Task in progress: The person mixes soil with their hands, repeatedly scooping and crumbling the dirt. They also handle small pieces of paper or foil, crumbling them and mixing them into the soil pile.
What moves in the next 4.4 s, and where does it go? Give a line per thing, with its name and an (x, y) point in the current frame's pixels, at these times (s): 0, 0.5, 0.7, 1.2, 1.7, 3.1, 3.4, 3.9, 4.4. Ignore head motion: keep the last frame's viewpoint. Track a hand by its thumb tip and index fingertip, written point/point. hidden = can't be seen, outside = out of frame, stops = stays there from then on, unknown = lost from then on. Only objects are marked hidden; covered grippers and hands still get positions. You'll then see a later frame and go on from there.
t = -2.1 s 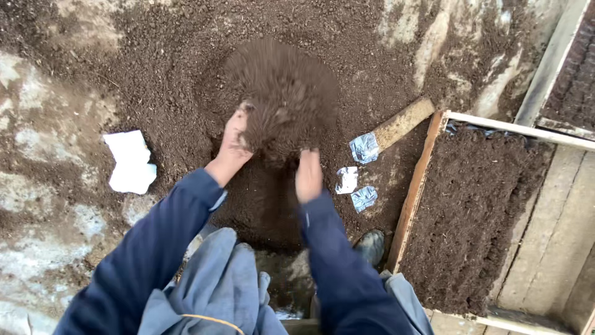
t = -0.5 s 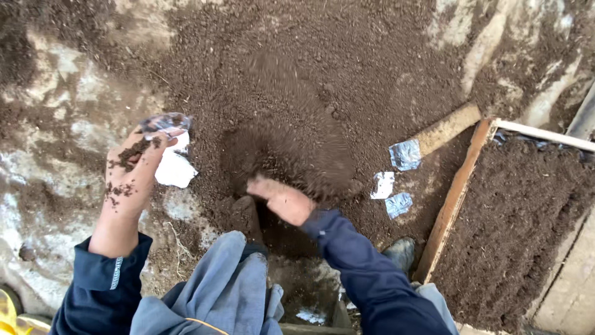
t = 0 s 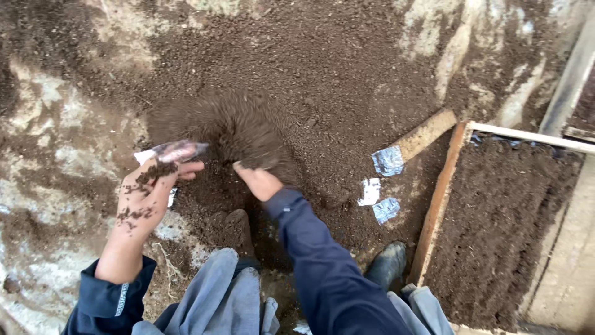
small clear plastic bag: (178, 151) (269, 127) (290, 132) hidden hidden (294, 137) (296, 143) (300, 155) (506, 295)
left hand: (180, 162)/(197, 155) (275, 147)/(283, 132) (295, 149)/(296, 142) (284, 170)/(282, 160) (289, 158)/(294, 135) (293, 158)/(295, 149) (278, 152)/(283, 130) (291, 127)/(306, 133) (327, 169)/(329, 160)
right hand: (243, 178)/(231, 167) (307, 118)/(317, 105) (339, 141)/(341, 127) (345, 133)/(337, 126) (302, 145)/(302, 112) (320, 138)/(321, 126) (304, 140)/(304, 120) (308, 170)/(321, 145) (497, 301)/(496, 281)

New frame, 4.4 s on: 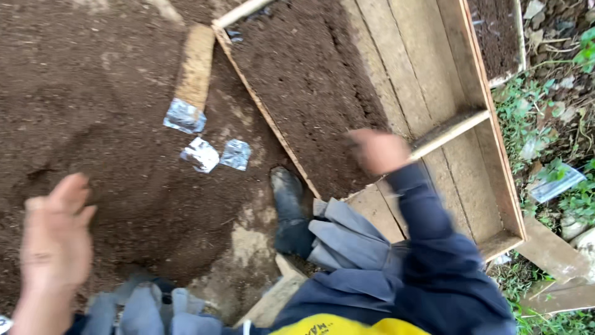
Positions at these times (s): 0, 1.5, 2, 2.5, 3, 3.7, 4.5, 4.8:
small bluish plastic bag: (185, 116) (121, 185) (66, 205) hidden hidden (44, 197) (55, 184) (59, 179)
left hand: (33, 205)/(76, 181) (48, 206)/(51, 204) (10, 235)/(12, 231) (44, 217)/(39, 209) (33, 220)/(28, 209) outside (16, 217)/(19, 217) (18, 212)/(19, 206)
right hand: (350, 156)/(341, 141) (85, 194)/(89, 197) (143, 184)/(139, 174) (73, 154)/(66, 146) outside (31, 136)/(35, 155) (44, 196)/(12, 180) (37, 157)/(36, 150)

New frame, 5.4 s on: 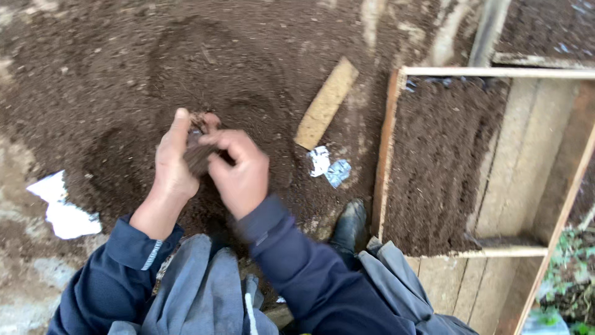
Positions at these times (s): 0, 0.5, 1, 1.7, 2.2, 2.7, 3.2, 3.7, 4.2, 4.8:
small bluish plastic bag: (198, 149) (335, 197) (465, 240) hidden hidden hidden hidden hidden hidden hidden
small bluish plastic bag: (337, 172) (337, 172) (337, 172) (329, 172) (252, 182) (208, 149) (211, 147) hidden hidden (194, 135)
flat wooden slat: (326, 103) (326, 103) (326, 103) (326, 103) (326, 103) (326, 103) (326, 103) (319, 114) (297, 84) (297, 84)
left hand: (193, 127)/(212, 132) (246, 150)/(252, 132) (279, 159)/(290, 157) (310, 222)/(308, 195) (245, 176)/(244, 173) (212, 172)/(208, 166) (217, 169)/(217, 162) (201, 150)/(199, 148) (201, 153)/(198, 154) (194, 158)/(192, 150)
right hand: (215, 153)/(207, 136) (344, 211)/(341, 185) (467, 245)/(461, 229) (337, 178)/(358, 161) (248, 169)/(243, 163) (265, 168)/(273, 156) (250, 140)/(247, 120) (251, 109)/(254, 103) (209, 102)/(213, 95) (221, 89)/(217, 99)

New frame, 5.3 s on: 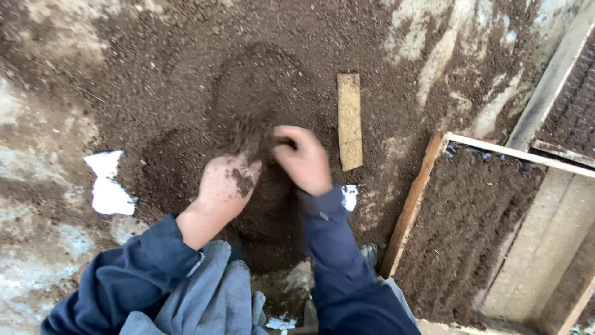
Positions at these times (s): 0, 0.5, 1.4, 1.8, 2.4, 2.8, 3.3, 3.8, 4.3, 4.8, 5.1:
small bluish plastic bag: hidden hidden (276, 170) (400, 255) (472, 312) hidden hidden hidden hidden hidden hidden
small bluish plastic bag: hidden hidden hidden hidden hidden hidden (314, 202) (302, 181) (258, 170) (250, 158) (246, 151)
white and blue plastic bags: (349, 197) (349, 197) (349, 197) (349, 197) (349, 197) (338, 194) (316, 198) (358, 183) (361, 197) stops
left hand: (252, 171)/(248, 169) (247, 146)/(255, 147) (264, 140)/(283, 148) (332, 199)/(336, 191) (334, 210)/(337, 211) (332, 230)/(341, 218) (313, 202)/(313, 205) (297, 176)/(296, 179) (258, 184)/(256, 177) (248, 172)/(248, 166) (242, 179)/(242, 175)
right hand: (282, 152)/(285, 134) (277, 155)/(281, 140) (281, 187)/(285, 162) (404, 270)/(405, 250) (470, 314)/(470, 308) (340, 204)/(343, 204) (313, 210)/(325, 192) (363, 187)/(377, 179) (325, 213)/(323, 199) (288, 138)/(290, 128) (299, 123)/(301, 117)

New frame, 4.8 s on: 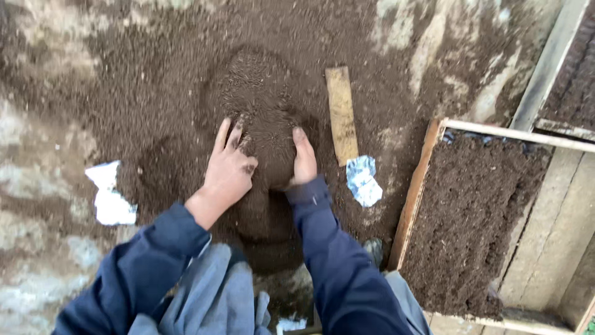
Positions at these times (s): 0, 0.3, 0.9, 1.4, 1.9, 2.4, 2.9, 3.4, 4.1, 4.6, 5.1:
small bluish plastic bag: (253, 154) (248, 149) (239, 136) (249, 141) (258, 147) (258, 153) (257, 160) (348, 223) (489, 291) hidden hidden
small bluish plastic bag: (360, 168) (360, 168) (360, 168) (360, 168) (360, 168) (360, 168) (360, 168) (360, 168) (360, 168) (351, 174) (294, 180)
left hand: (252, 170)/(253, 165) (247, 178)/(247, 174) (231, 167)/(240, 165) (248, 171)/(245, 165) (257, 168)/(256, 166) (255, 166)/(255, 158) (248, 143)/(252, 139) (333, 188)/(325, 173) (329, 195)/(339, 197) (333, 219)/(325, 182) (286, 192)/(284, 191)
right hand: (290, 134)/(291, 124) (300, 119)/(302, 113) (234, 67)/(225, 61) (271, 149)/(273, 132) (301, 161)/(297, 155) (302, 135)/(290, 131) (261, 170)/(262, 150) (348, 233)/(358, 210) (479, 291)/(484, 284) (353, 178)/(358, 178) (280, 190)/(284, 185)

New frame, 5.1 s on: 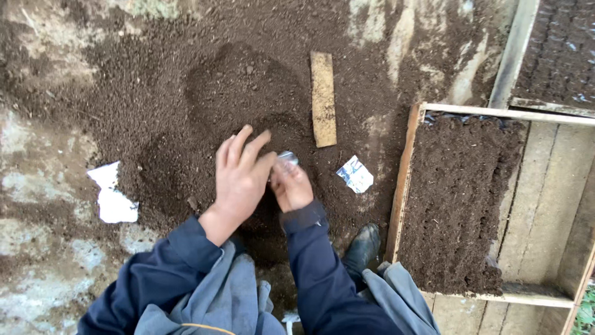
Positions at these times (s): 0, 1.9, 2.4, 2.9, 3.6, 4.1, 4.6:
small bluish plastic bag: (286, 162) hidden (236, 145) (249, 139) (248, 138) (246, 148) (352, 206)
left hand: (277, 165)/(276, 163) (249, 154)/(247, 131) (239, 161)/(238, 151) (246, 165)/(248, 164) (245, 154)/(246, 147) (237, 127)/(245, 131) (308, 171)/(310, 159)
right hand: (274, 172)/(277, 168) (262, 132)/(258, 121) (262, 121)/(259, 126) (272, 147)/(268, 133) (274, 134)/(273, 118) (252, 149)/(252, 137) (364, 219)/(368, 195)

